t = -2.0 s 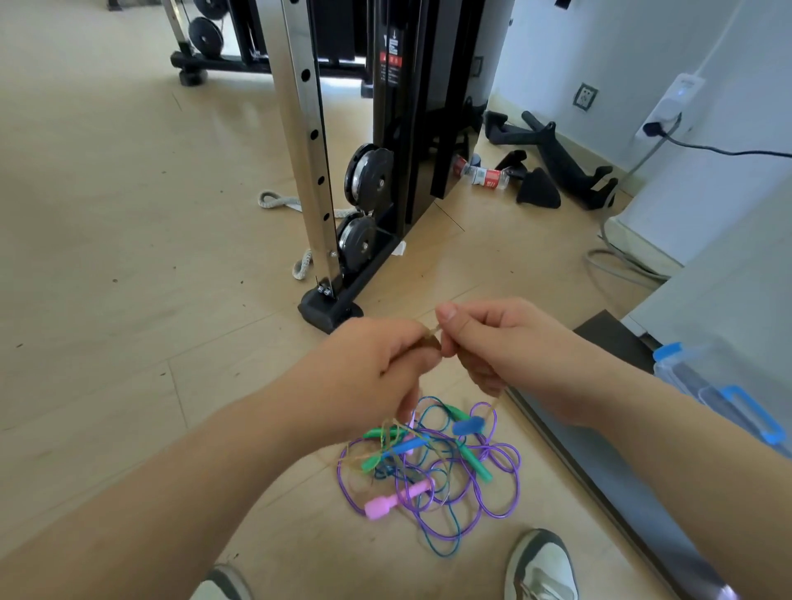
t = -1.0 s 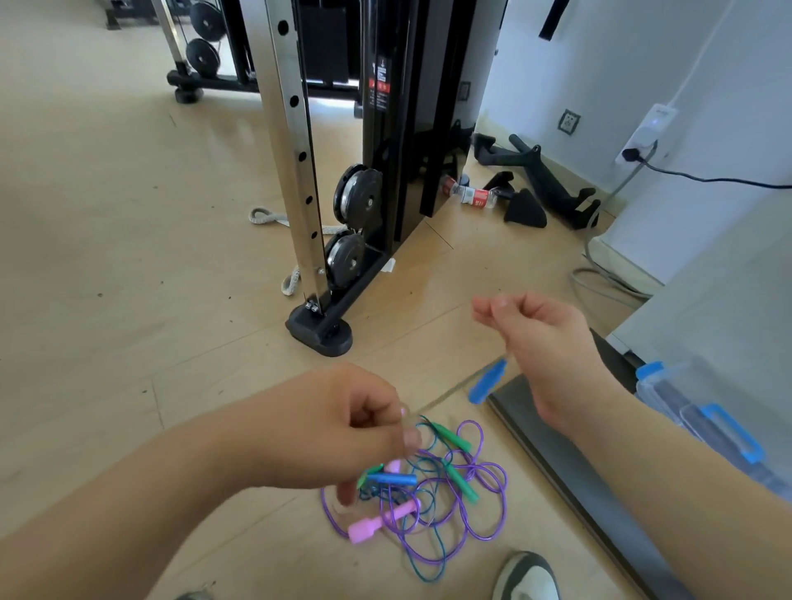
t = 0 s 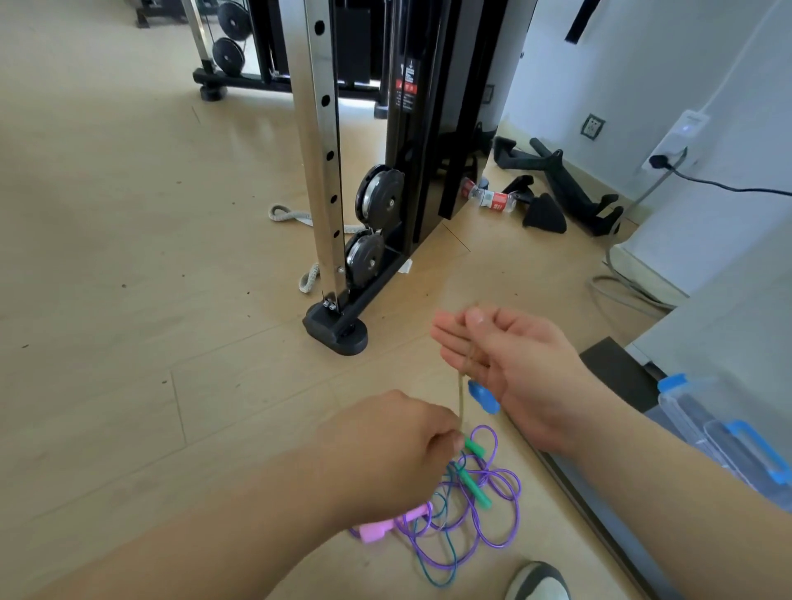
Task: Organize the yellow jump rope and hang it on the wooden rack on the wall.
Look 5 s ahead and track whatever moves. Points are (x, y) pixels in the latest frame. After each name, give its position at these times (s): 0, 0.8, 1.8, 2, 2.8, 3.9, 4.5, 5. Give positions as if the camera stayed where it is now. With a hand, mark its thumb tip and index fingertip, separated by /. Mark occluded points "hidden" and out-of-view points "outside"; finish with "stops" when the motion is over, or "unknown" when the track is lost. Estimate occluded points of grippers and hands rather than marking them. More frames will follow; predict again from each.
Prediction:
yellow jump rope with blue handles: (463, 377) (459, 367) (451, 378) (436, 395) (433, 361) (452, 367) (446, 364) (467, 366)
left hand: (455, 428)/(431, 449) (409, 377)/(415, 389) (403, 359)/(417, 370) (398, 343)/(423, 345) (425, 356)/(448, 361) (406, 360)/(411, 383) (407, 321)/(410, 336) (455, 429)/(442, 447)
right hand: (468, 312)/(451, 327) (450, 332)/(437, 356) (440, 357)/(418, 375) (435, 379)/(405, 401) (437, 357)/(430, 381) (445, 333)/(423, 352) (442, 339)/(424, 366) (460, 332)/(447, 343)

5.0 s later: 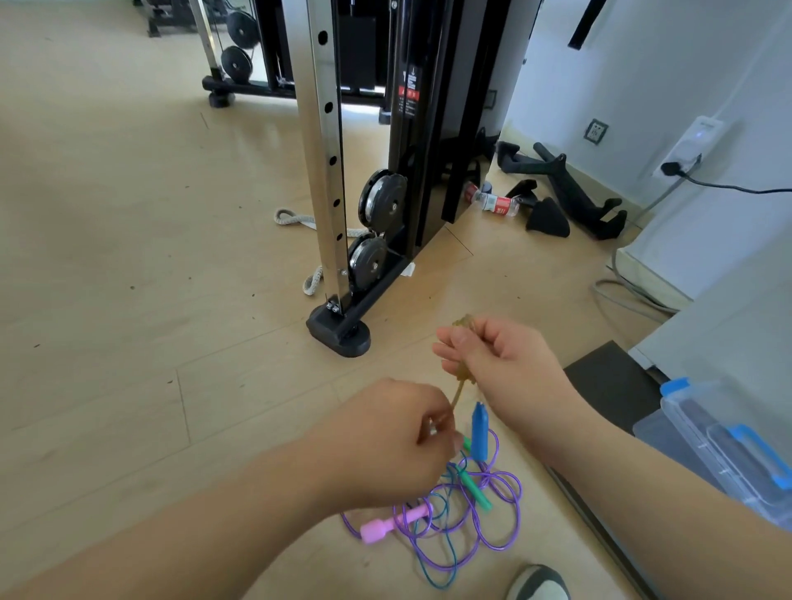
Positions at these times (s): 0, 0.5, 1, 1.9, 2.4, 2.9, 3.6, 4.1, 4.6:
yellow jump rope with blue handles: (464, 365) (450, 366) (448, 367) (456, 365) (451, 364) (457, 344) (462, 339) (426, 351) (465, 349)
left hand: (451, 427)/(438, 444) (408, 355)/(409, 385) (417, 336)/(422, 361) (430, 318)/(422, 332) (411, 357)/(423, 390) (440, 374)/(433, 393) (424, 415)/(410, 442) (387, 320)/(385, 331) (443, 427)/(425, 447)
right hand: (457, 332)/(445, 343) (439, 328)/(423, 343) (450, 344)/(424, 367) (448, 325)/(419, 359) (450, 313)/(434, 321) (460, 312)/(438, 334) (466, 298)/(443, 308) (409, 357)/(401, 366) (454, 320)/(449, 332)

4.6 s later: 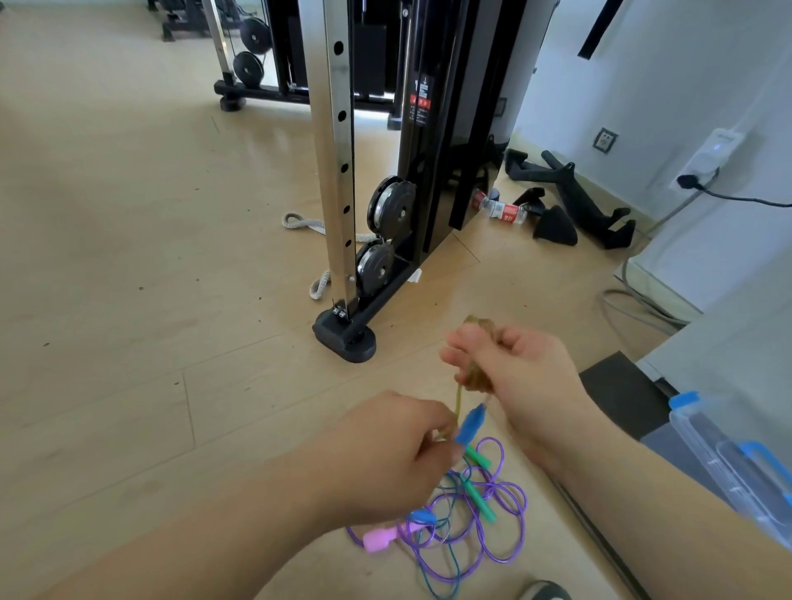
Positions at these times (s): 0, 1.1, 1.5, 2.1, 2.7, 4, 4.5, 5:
yellow jump rope with blue handles: (476, 361) (455, 382) (442, 378) (467, 360) (433, 382) (434, 401) (430, 380) (420, 370)
left hand: (453, 440)/(435, 460) (413, 355)/(425, 367) (414, 336)/(426, 344) (464, 453)/(446, 468) (390, 349)/(385, 369) (423, 364)/(419, 352) (424, 372)/(434, 373) (417, 348)/(422, 359)
right hand: (465, 331)/(460, 343) (443, 380)/(427, 371) (425, 371)/(412, 382) (459, 334)/(448, 344) (438, 346)/(413, 361) (419, 415)/(404, 411) (436, 354)/(425, 364) (434, 351)/(406, 362)

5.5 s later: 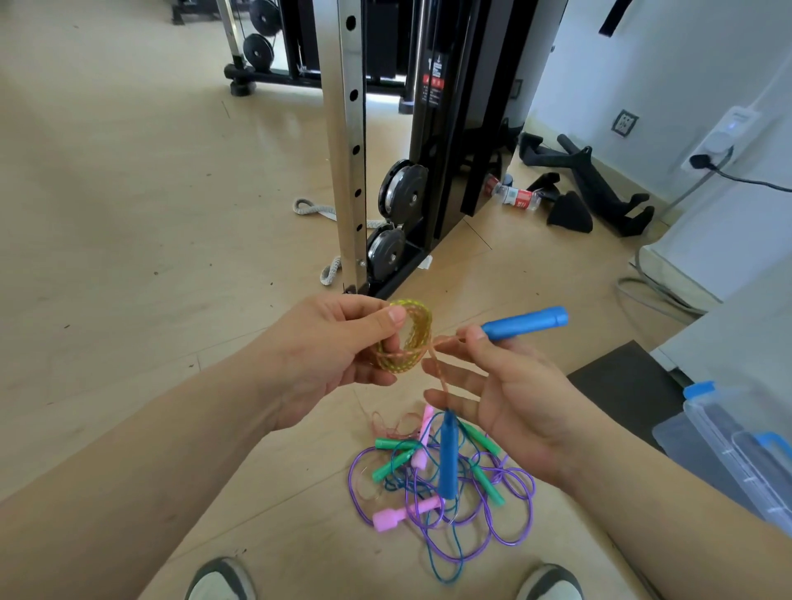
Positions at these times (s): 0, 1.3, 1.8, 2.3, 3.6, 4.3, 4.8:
yellow jump rope with blue handles: (411, 339) (415, 351) (407, 337) (419, 355) (436, 336) (401, 326) (433, 365)
left hand: (401, 312)/(404, 338) (404, 324)/(411, 341) (394, 302)/(407, 307) (406, 320)/(427, 337) (427, 326)/(429, 325) (374, 293)/(387, 318) (422, 333)/(424, 354)
right hand: (462, 331)/(447, 338) (450, 360)/(448, 321) (433, 385)/(402, 371) (462, 393)/(418, 359) (427, 382)/(411, 371) (475, 410)/(456, 389) (433, 434)/(441, 327)

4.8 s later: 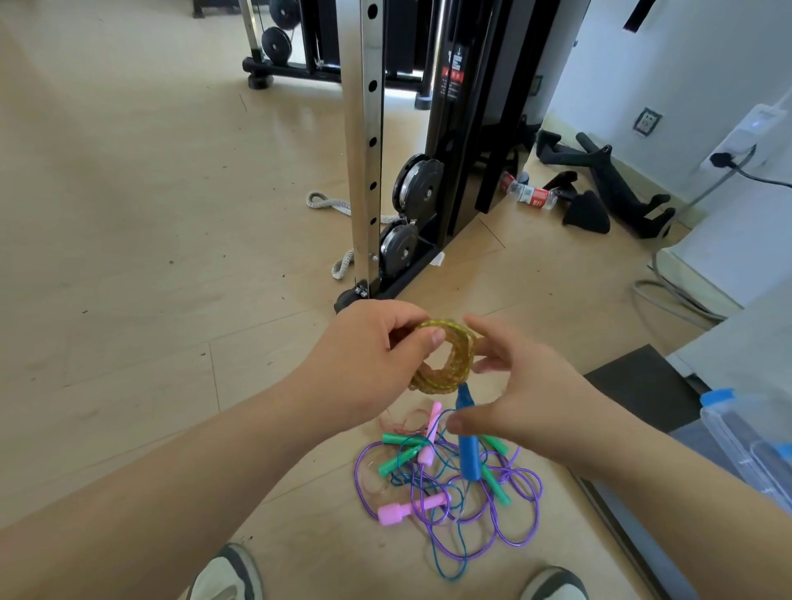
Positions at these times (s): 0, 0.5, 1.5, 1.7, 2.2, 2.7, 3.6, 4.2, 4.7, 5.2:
yellow jump rope with blue handles: (445, 359) (457, 353) (479, 339) (491, 334) (479, 337) (450, 350) (489, 364) (478, 360) (505, 359) (470, 352)
left hand: (435, 326)/(437, 348) (443, 317)/(459, 325) (471, 384)/(481, 367) (443, 378)/(489, 345) (448, 352)/(425, 380) (443, 335)/(418, 341) (485, 376)/(481, 357) (452, 346)/(433, 343) (490, 401)/(486, 384) (453, 335)/(449, 338)
right hand: (444, 428)/(455, 321) (461, 376)/(453, 355) (468, 346)/(469, 353) (473, 341)/(474, 344) (472, 345)/(476, 346) (450, 342)/(439, 359) (474, 350)/(460, 364) (491, 295)/(469, 371) (531, 295)/(507, 356) (464, 321)/(453, 367)

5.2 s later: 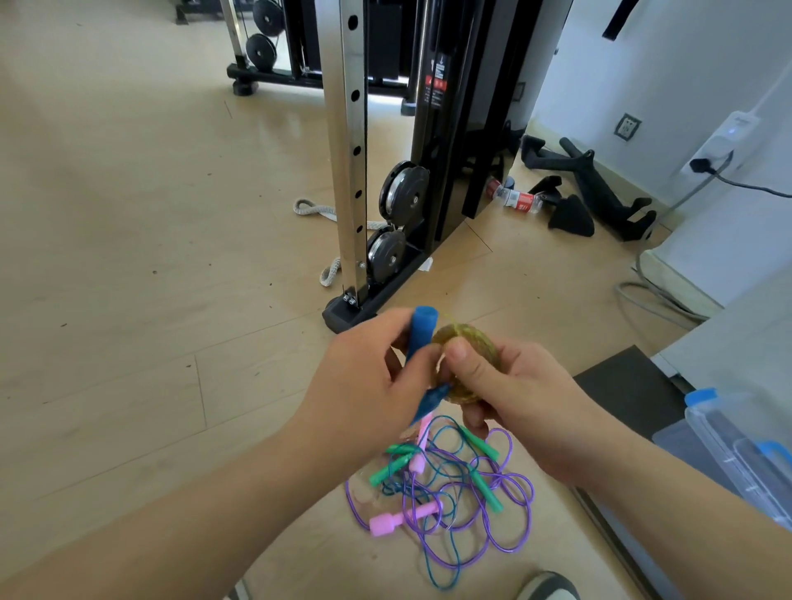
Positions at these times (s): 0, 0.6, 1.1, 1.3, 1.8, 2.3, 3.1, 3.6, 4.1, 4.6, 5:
yellow jump rope with blue handles: (455, 364) (468, 349) (458, 353) (440, 375) (429, 372) (440, 371) (442, 375) (413, 333) (426, 355) (392, 337) (433, 321)
left hand: (438, 347)/(434, 350) (452, 363)/(449, 294) (445, 359)/(444, 321) (436, 397)/(449, 322) (437, 370)/(427, 355) (429, 432)/(444, 341) (428, 378)/(433, 362) (401, 326)/(394, 328) (432, 368)/(410, 368) (398, 302)/(395, 322) (435, 320)/(438, 317)
right hand: (448, 333)/(438, 380) (477, 312)/(456, 351) (454, 327)/(451, 359) (438, 354)/(428, 375) (436, 368)/(433, 358) (453, 356)/(454, 346) (445, 403)/(448, 373) (416, 381)/(420, 377) (421, 401)/(444, 386) (413, 396)/(444, 386) (429, 366)/(425, 350)

